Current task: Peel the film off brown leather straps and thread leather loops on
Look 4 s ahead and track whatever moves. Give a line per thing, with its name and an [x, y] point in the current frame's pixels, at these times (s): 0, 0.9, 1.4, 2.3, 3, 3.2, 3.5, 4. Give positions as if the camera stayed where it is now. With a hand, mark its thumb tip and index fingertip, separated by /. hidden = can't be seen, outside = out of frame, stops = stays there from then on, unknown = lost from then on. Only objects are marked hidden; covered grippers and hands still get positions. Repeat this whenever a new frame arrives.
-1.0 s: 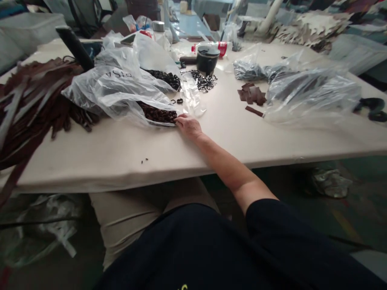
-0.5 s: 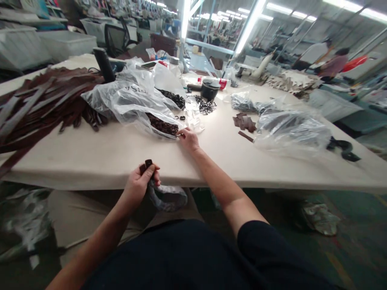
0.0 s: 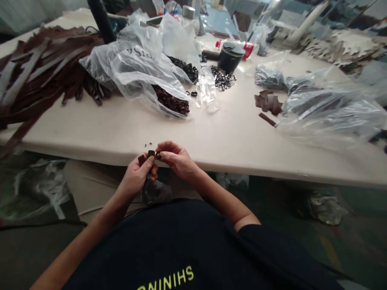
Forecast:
brown leather strap wrapped in clear film: [155, 192] [151, 192] [153, 194] [164, 185] [157, 195] [156, 195] [158, 193] [181, 176]
small brown leather loop: [158, 154] [159, 170] [161, 175] [175, 172] [178, 170] [176, 172] [175, 169] [170, 121]
left hand: [157, 156]/[155, 160] [162, 172]/[158, 178] [166, 178]/[161, 184] [166, 190]/[165, 191] [169, 181]/[159, 189] [167, 182]/[157, 191] [169, 179]/[160, 187] [163, 127]/[166, 125]
right hand: [160, 155]/[160, 147] [160, 172]/[161, 169] [163, 178]/[163, 174] [176, 173]/[175, 172] [179, 168]/[178, 167] [177, 170]/[177, 169] [175, 166]/[176, 166] [175, 118]/[174, 116]

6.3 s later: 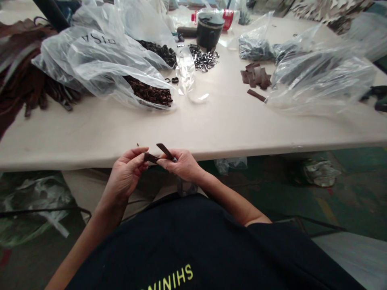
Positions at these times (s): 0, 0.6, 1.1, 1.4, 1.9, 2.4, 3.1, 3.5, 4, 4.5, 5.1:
brown leather strap wrapped in clear film: [187, 188] [182, 189] [178, 190] [176, 189] [178, 189] [157, 170] [169, 193] [174, 194] [169, 199] [173, 191] [175, 181]
small brown leather loop: [146, 155] [148, 159] [150, 163] [142, 162] [135, 162] [149, 166] hidden hidden [164, 163] hidden hidden
left hand: [148, 155]/[146, 150] [148, 159]/[146, 155] [151, 163]/[151, 162] [142, 161]/[142, 159] [135, 160]/[133, 159] [149, 163]/[149, 161] [165, 172]/[166, 176] [170, 183]/[171, 184] [160, 162]/[174, 165] [164, 163]/[171, 163] [148, 157]/[151, 154]
right hand: [157, 162]/[158, 164] [156, 163]/[160, 167] [153, 167]/[160, 173] [154, 174]/[155, 180] [160, 178]/[160, 181] [156, 174]/[161, 178] [161, 163]/[165, 172] [162, 168]/[168, 175] [165, 145]/[172, 154] [164, 147]/[171, 155] [163, 145]/[158, 147]

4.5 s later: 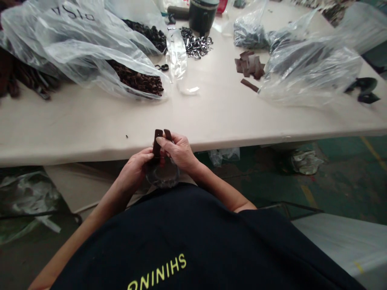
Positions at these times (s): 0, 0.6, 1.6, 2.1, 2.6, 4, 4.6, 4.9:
brown leather strap wrapped in clear film: [164, 182] [166, 173] [168, 179] [156, 184] [139, 153] [167, 150] [153, 151] [161, 141]
small brown leather loop: hidden hidden [129, 159] hidden hidden [160, 148] hidden hidden
left hand: [155, 155]/[163, 154] [137, 149]/[141, 145] [121, 162]/[121, 147] [116, 156]/[113, 145] unknown
right hand: [153, 137]/[162, 146] [153, 136]/[148, 138] [131, 158]/[149, 163] [137, 156]/[134, 161] [130, 160]/[127, 164] [180, 157]/[179, 148] [146, 155]/[147, 149] [156, 140]/[156, 139]

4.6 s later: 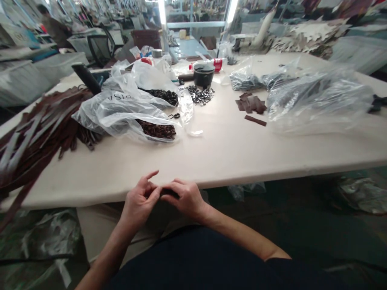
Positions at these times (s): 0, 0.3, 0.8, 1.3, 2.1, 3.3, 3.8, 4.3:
brown leather strap wrapped in clear film: [167, 193] [174, 183] [182, 174] [189, 162] [168, 166] [177, 207] hidden hidden
small brown leather loop: hidden hidden hidden [161, 134] [157, 163] hidden hidden hidden
left hand: [162, 187]/[158, 172] [169, 175]/[166, 164] [171, 134]/[169, 132] [163, 132]/[158, 134] [157, 157]/[152, 162] [176, 204]/[169, 203] unknown
right hand: [160, 198]/[161, 190] [170, 183]/[170, 182] [180, 174]/[180, 177] [184, 163]/[185, 166] [162, 165]/[165, 166] [173, 209]/[174, 209] unknown

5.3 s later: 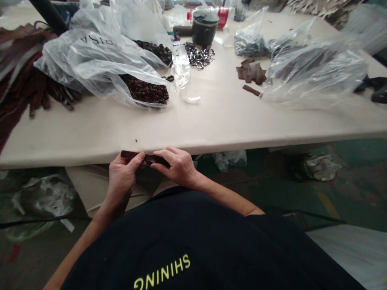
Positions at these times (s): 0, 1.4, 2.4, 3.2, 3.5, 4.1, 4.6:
brown leather strap wrapped in clear film: [155, 159] hidden [223, 55] [210, 108] stops
brown leather strap: hidden hidden hidden outside [1, 142] [102, 149] [152, 153]

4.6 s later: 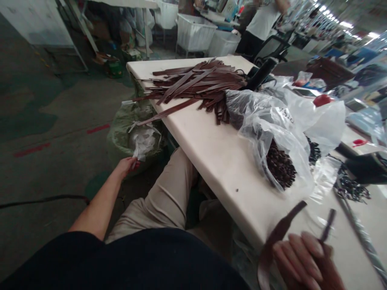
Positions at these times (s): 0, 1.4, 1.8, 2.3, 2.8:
brown leather strap: [271, 246] [228, 186] [217, 197] [213, 193] [205, 189]
white translucent film strip: [139, 153] [208, 185] [202, 183] [201, 180] [194, 177]
right hand: [316, 241]/[302, 254] [228, 191]/[213, 186] [217, 199]/[210, 201] [209, 191]/[208, 195] [204, 188]/[202, 191]

